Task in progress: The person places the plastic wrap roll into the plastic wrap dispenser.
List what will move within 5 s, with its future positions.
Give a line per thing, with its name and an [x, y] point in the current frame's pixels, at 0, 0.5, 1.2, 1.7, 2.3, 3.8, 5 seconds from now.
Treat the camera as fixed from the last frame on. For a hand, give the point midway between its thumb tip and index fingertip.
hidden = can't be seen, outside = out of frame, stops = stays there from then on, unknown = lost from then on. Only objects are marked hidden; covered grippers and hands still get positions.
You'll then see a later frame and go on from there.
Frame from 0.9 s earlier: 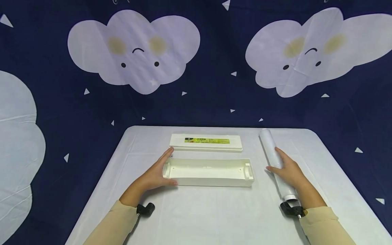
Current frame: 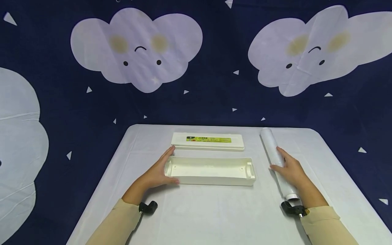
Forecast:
plastic wrap roll: [276, 159] [275, 157] [271, 154] [268, 153] [262, 151] [245, 155] [234, 160]
right hand: [275, 156] [274, 154] [270, 151] [267, 150] [260, 148] [244, 155] [233, 159]

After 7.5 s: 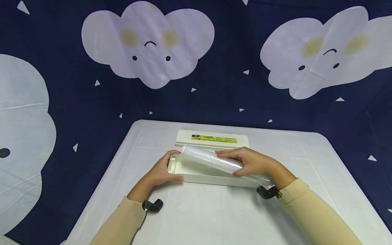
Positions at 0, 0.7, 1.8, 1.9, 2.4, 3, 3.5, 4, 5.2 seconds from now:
plastic wrap roll: [225, 164] [222, 164] [217, 166] [217, 166] [215, 167] stops
right hand: [226, 166] [225, 165] [221, 167] [220, 167] [217, 169] stops

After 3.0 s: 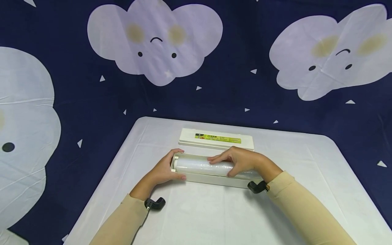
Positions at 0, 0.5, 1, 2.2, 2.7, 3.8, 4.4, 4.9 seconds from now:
right hand: [220, 170] [220, 171] [219, 170] [219, 171] [219, 171] [219, 169] [225, 170] [237, 162]

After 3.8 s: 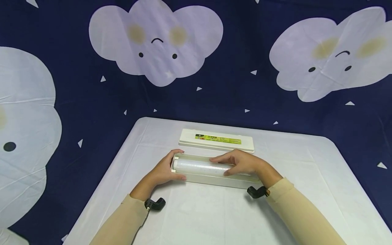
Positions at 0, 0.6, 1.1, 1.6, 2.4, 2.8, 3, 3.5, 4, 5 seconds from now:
right hand: [219, 169] [225, 170] [237, 163] [243, 166] [255, 169] [257, 172] stops

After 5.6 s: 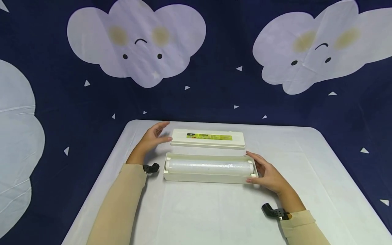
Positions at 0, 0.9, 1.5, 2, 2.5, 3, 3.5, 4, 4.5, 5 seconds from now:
left hand: [170, 130] [178, 135] [181, 137] [180, 139] [179, 140] [179, 140] [179, 139] stops

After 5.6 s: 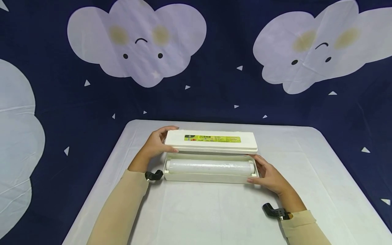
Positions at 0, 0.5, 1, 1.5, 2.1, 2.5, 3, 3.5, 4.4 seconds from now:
white dispenser lid with green label: [211, 140] [212, 142] [213, 145] [213, 146] [211, 148] [211, 150] [212, 154] [211, 159] [212, 163]
left hand: [178, 140] [177, 142] [178, 143] [178, 145] [176, 147] [176, 150] [177, 153] [175, 158] [175, 164]
right hand: [248, 167] [253, 160] [258, 153] [253, 149] [251, 151] [251, 153] [252, 157] [252, 161] [253, 167]

